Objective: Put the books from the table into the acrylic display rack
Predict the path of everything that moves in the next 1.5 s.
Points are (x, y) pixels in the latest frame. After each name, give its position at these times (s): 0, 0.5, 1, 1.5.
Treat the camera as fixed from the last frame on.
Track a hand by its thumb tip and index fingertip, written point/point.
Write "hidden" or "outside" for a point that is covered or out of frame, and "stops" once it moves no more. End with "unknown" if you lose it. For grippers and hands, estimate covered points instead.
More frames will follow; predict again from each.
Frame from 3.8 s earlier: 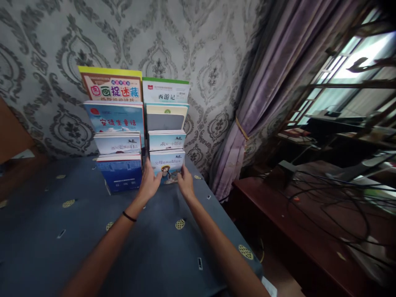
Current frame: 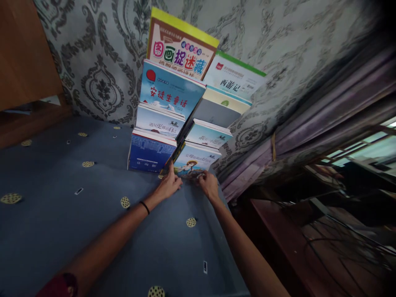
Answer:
left hand: (179, 179)/(172, 160) (181, 180)/(171, 159) (183, 173)/(179, 153) (193, 163)/(180, 142)
right hand: (201, 177)/(197, 176) (200, 177)/(196, 176) (211, 170)/(213, 161) (210, 164)/(215, 150)

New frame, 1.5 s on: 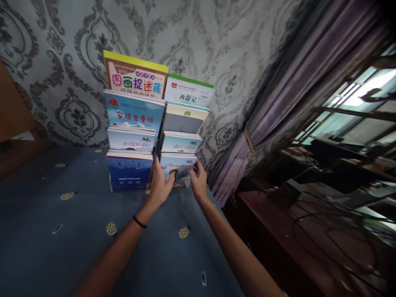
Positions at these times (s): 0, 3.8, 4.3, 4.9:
right hand: (189, 170)/(192, 156) (194, 157)/(193, 151) (196, 159)/(195, 161) (196, 153)/(194, 149)

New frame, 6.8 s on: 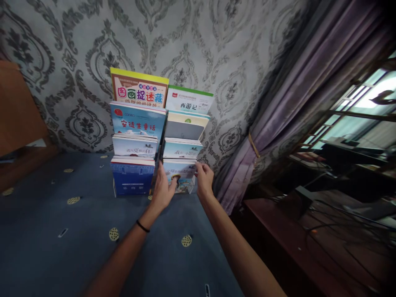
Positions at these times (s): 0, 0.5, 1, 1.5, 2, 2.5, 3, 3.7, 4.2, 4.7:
left hand: (174, 178)/(161, 159) (168, 197)/(160, 179) (166, 197)/(159, 180) (166, 197)/(161, 179) (166, 198)/(160, 179) (166, 197)/(158, 177) (155, 242)/(162, 227) (148, 269)/(158, 251) (146, 278)/(156, 256) (147, 262)/(159, 247)
right hand: (197, 162)/(195, 167) (193, 177)/(193, 175) (185, 186)/(186, 181) (184, 187)/(184, 183) (185, 187)/(184, 183) (186, 190)/(188, 180) (169, 226)/(163, 223) (170, 244)/(162, 240) (172, 244)/(163, 239) (173, 248)/(164, 241)

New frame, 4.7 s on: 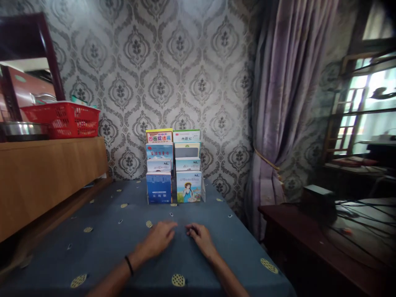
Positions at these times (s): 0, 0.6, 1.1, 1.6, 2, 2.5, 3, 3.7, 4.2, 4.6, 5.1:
left hand: (172, 230)/(179, 225) (161, 147)/(166, 147) (160, 147)/(164, 146) (153, 149)/(147, 143) (152, 150)/(150, 147) (153, 150)/(151, 148) (153, 151)/(151, 147) (153, 153)/(151, 146) (152, 154)/(150, 145) (152, 155)/(149, 144) (138, 173)/(139, 169)
right hand: (190, 229)/(184, 229) (191, 229)/(185, 230) (189, 222)/(185, 222) (173, 151)/(173, 144) (172, 153)/(171, 147) (170, 153)/(170, 150) unknown

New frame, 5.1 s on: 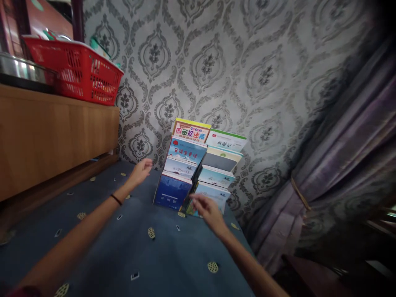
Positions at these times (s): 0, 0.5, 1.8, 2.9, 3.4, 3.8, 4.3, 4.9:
left hand: (151, 168)/(153, 162) (155, 169)/(158, 164) (163, 165)/(170, 160) (164, 166)/(170, 159) (163, 166)/(171, 161) (163, 167)/(170, 160) (162, 167)/(170, 161) (171, 141)/(175, 132)
right hand: (191, 199)/(188, 196) (190, 198)/(190, 194) (193, 168)/(194, 163) stops

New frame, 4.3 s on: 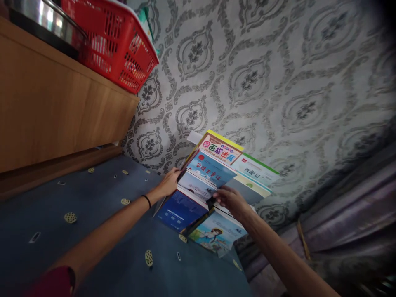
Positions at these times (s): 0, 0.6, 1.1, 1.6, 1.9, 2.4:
left hand: (175, 179)/(185, 174) (197, 153)/(204, 144) (200, 152)/(206, 149) stops
right hand: (214, 191)/(219, 188) (216, 190)/(218, 188) (216, 190)/(217, 186) (223, 185)/(223, 178) (224, 182)/(226, 176) (227, 176)/(229, 170)

